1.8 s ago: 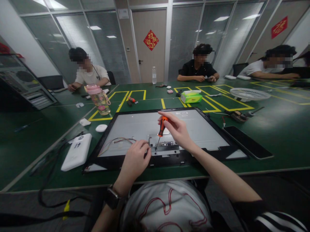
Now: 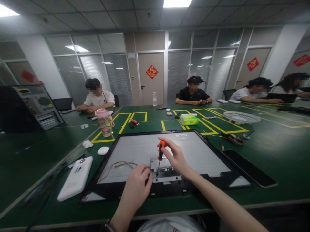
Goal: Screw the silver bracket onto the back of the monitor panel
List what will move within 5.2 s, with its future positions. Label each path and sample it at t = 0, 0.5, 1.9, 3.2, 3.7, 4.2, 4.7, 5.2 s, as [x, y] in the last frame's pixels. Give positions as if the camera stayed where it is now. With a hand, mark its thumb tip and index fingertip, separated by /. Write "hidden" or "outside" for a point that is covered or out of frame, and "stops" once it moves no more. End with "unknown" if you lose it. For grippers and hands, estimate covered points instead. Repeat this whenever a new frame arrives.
orange and black screwdriver: [161, 153] [160, 154] [163, 153] [172, 149] stops
right hand: [163, 148]/[159, 140] [163, 148]/[158, 140] [163, 147]/[161, 141] [168, 143]/[166, 138] [171, 144]/[168, 139] [171, 145]/[168, 139] [168, 144]/[165, 141] [175, 136]/[172, 139]

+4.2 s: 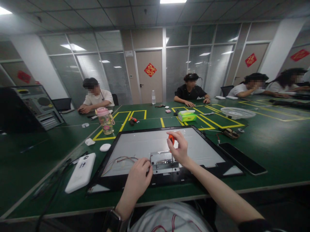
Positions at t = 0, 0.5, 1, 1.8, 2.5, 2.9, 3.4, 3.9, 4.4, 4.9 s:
right hand: [169, 139]/[166, 134] [166, 138]/[163, 136] [172, 131]/[170, 134] [182, 134]/[173, 142] [179, 134]/[172, 140] [176, 132]/[173, 145] [176, 131]/[172, 147] [173, 132]/[171, 148] [174, 134]/[172, 144] [172, 137]/[169, 146]

